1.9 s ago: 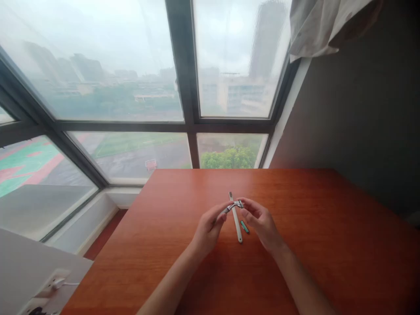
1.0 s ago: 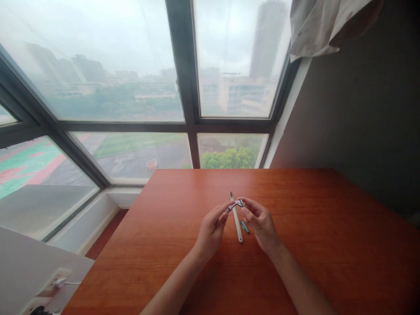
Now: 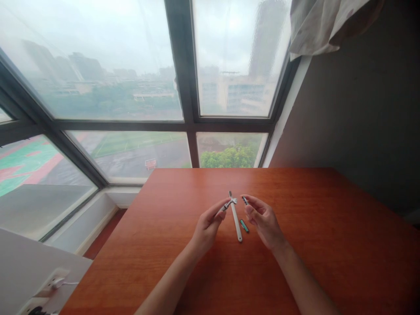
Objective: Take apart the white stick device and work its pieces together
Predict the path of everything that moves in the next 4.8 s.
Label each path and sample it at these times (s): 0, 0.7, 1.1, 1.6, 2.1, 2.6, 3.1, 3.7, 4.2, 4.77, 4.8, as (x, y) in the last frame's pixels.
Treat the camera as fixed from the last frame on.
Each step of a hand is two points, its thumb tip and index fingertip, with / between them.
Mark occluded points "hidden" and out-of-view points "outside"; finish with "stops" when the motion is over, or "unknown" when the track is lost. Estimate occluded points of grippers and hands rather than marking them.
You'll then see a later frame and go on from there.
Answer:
metal razor handle: (225, 207) (215, 202) (214, 202) (214, 202) (215, 203) stops
white toothbrush: (236, 217) (236, 217) (236, 217) (236, 217) (231, 213) (244, 201) (241, 206) stops
green and black razor cartridge: (245, 200) (239, 208) stops
left hand: (225, 214)/(229, 201) (216, 206)/(217, 196) (215, 205)/(216, 196) (215, 205)/(216, 196) (216, 205)/(218, 197) (215, 205)/(217, 197) (218, 207)/(222, 202) stops
right hand: (247, 206)/(242, 197) (242, 214)/(241, 213) (247, 225)/(240, 218) (243, 222)/(239, 219) (232, 219)/(231, 214) (247, 207)/(241, 203) (245, 210)/(239, 208) stops

